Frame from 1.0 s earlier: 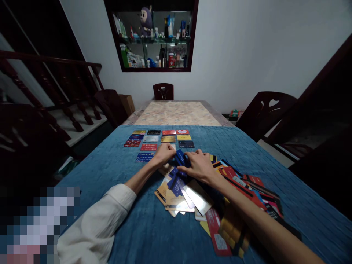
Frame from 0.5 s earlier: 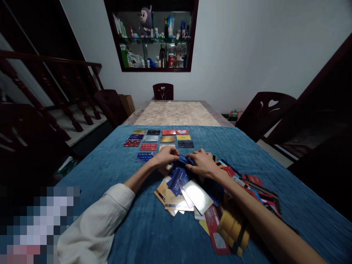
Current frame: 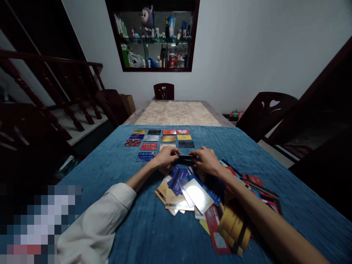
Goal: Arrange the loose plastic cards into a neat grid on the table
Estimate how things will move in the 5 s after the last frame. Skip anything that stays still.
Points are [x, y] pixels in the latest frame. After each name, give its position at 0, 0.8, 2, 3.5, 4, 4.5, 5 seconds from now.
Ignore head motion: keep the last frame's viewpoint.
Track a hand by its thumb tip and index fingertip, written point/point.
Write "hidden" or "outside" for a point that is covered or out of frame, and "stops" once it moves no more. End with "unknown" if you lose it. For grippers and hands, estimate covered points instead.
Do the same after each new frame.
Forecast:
blue plastic card with white lettering: [186, 158] [185, 157] [177, 153] [147, 156] [147, 156] [148, 156] hidden
left hand: [178, 158]/[180, 157] [175, 158]/[182, 154] [171, 158]/[176, 147] [138, 162]/[143, 158] [137, 162]/[143, 157] [138, 160]/[143, 154] unknown
right hand: [194, 158]/[188, 158] [194, 158]/[188, 150] [183, 160]/[183, 149] [152, 162]/[153, 154] [152, 161]/[154, 156] [155, 160]/[155, 154] [175, 161]/[174, 159]

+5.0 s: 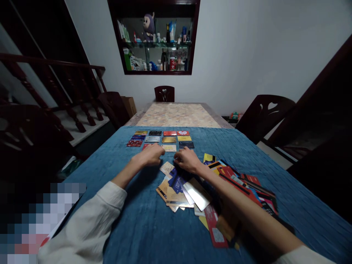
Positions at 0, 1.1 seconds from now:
right hand: [175, 161]/[174, 159] [180, 171]/[180, 171]

